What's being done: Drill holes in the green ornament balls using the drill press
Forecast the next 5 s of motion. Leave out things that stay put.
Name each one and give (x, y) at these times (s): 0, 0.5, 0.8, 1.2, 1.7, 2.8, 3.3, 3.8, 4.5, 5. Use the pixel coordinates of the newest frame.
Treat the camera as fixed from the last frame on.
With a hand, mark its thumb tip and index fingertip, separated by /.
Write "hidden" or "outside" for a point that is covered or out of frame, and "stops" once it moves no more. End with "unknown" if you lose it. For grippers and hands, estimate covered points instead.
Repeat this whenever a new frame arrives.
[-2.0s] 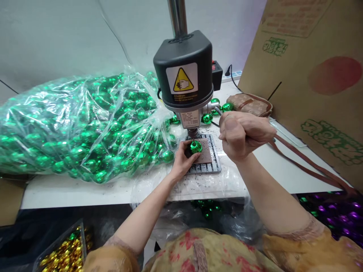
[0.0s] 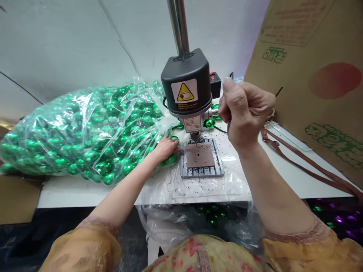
drill press feed lever: (222, 108) (223, 109) (223, 108) (221, 108) (223, 108) (222, 111) (219, 117) (219, 119) (221, 111) (220, 113)
shiny green ornament ball: (175, 141) (178, 141) (176, 139) (176, 135) (186, 149) (198, 152) (199, 151) (197, 154) (195, 158) hidden
left hand: (180, 147)/(177, 147) (179, 142)/(179, 137) (180, 139)/(181, 137) (180, 140)/(180, 132) (188, 147)/(184, 141) (203, 155)/(197, 144) (204, 155)/(197, 144) unknown
right hand: (226, 77)/(221, 116) (226, 81)/(221, 119) (227, 81)/(221, 118) (224, 84)/(220, 119) (226, 84)/(222, 120) (225, 99)/(224, 128) (224, 114)/(226, 138) (222, 125)/(227, 144) (223, 82)/(223, 119) (225, 87)/(223, 121)

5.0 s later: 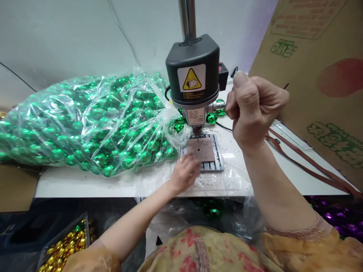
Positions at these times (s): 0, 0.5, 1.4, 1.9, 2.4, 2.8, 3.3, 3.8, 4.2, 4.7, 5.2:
drill press feed lever: (228, 104) (230, 102) (231, 101) (230, 98) (227, 108) (225, 110) (225, 116) (229, 104) (229, 103) (228, 100) (231, 99)
shiny green ornament ball: (179, 125) (181, 123) (196, 144) (200, 145) (200, 144) (199, 144) (199, 145) (204, 168) hidden hidden hidden
left hand: (198, 166)/(202, 161) (184, 124)/(184, 119) (198, 148)/(193, 138) (203, 149)/(198, 138) (204, 149)/(198, 138) (204, 149)/(199, 138) (204, 150)/(199, 138) (210, 174)/(202, 162) (219, 209)/(226, 202) unknown
right hand: (237, 74)/(229, 113) (236, 75)/(228, 114) (238, 76)/(230, 114) (237, 52)/(230, 102) (235, 96)/(230, 127) (232, 111)/(233, 135) (224, 125)/(230, 144) (236, 69)/(231, 109) (235, 68)/(231, 110) (234, 71)/(230, 111) (236, 68)/(230, 111)

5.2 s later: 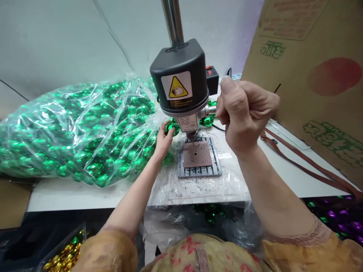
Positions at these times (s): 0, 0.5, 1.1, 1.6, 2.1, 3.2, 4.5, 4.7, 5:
drill press feed lever: (219, 107) (219, 110) (221, 108) (220, 108) (218, 114) (217, 123) (217, 108) stops
shiny green ornament ball: (170, 128) (180, 155) (192, 149) (197, 151) (195, 151) (193, 153) hidden hidden hidden
shiny green ornament ball: (176, 128) (176, 128) (176, 128) (176, 128) (176, 128) (176, 128) hidden hidden (176, 147)
left hand: (175, 128)/(172, 123) (181, 148)/(176, 145) (193, 151)/(183, 144) (200, 156)/(192, 144) stops
right hand: (221, 76)/(220, 118) (226, 78)/(219, 119) (226, 79)/(220, 119) (221, 71)/(220, 117) (224, 101)/(224, 133) (217, 129)/(224, 148) (221, 66)/(220, 111) (223, 67)/(219, 112) (225, 69)/(220, 114)

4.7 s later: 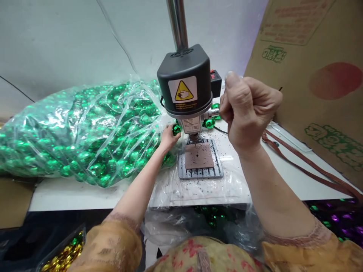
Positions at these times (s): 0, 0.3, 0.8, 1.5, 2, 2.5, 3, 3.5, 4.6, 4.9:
drill press feed lever: (223, 109) (223, 110) (223, 111) (226, 109) (224, 113) (222, 117) (221, 120) (222, 111) (222, 108) (223, 107)
shiny green ornament ball: hidden (179, 149) (184, 155) (197, 152) (199, 153) (197, 152) (197, 151) (195, 154) hidden hidden
right hand: (228, 72)/(223, 114) (231, 74)/(224, 116) (231, 77)/(224, 118) (232, 78)/(224, 117) (231, 86)/(225, 124) (229, 108)/(227, 135) (225, 124)/(231, 145) (223, 69)/(223, 112) (227, 65)/(224, 108) (226, 70)/(223, 110)

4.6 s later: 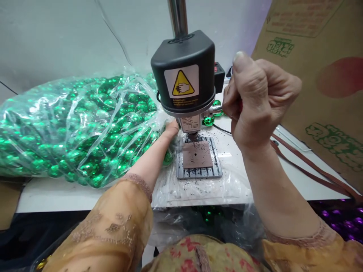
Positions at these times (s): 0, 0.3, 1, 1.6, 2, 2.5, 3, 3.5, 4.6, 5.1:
drill press feed lever: (228, 106) (229, 104) (230, 109) (231, 109) (231, 109) (228, 113) (224, 118) (223, 120) (228, 111) (228, 107)
shiny green ornament ball: hidden hidden (184, 148) (194, 148) (196, 151) (197, 152) (196, 152) (196, 151) hidden hidden
right hand: (238, 50)/(229, 106) (237, 58)/(229, 109) (242, 62)/(229, 112) (244, 59)/(230, 112) (244, 61)/(228, 111) (239, 77)/(229, 122) (233, 114)/(230, 142) (227, 130)/(232, 150) (239, 63)/(231, 115) (235, 74)/(229, 119)

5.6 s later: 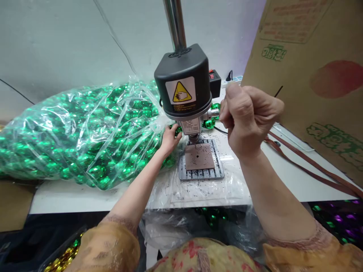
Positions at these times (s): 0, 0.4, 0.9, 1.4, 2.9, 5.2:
drill press feed lever: (223, 111) (223, 113) (224, 113) (223, 113) (219, 120) (223, 110)
shiny green ornament ball: (177, 131) (181, 152) (193, 152) (196, 150) (195, 153) hidden
left hand: (182, 132)/(180, 128) (179, 149)/(179, 142) (191, 151)/(186, 146) (195, 151)/(190, 143) (202, 158)/(195, 147) (181, 134)/(177, 126)
right hand: (227, 85)/(223, 123) (227, 86)/(223, 124) (229, 86)/(224, 124) (226, 79)/(223, 121) (224, 117)/(233, 143) (227, 88)/(222, 124)

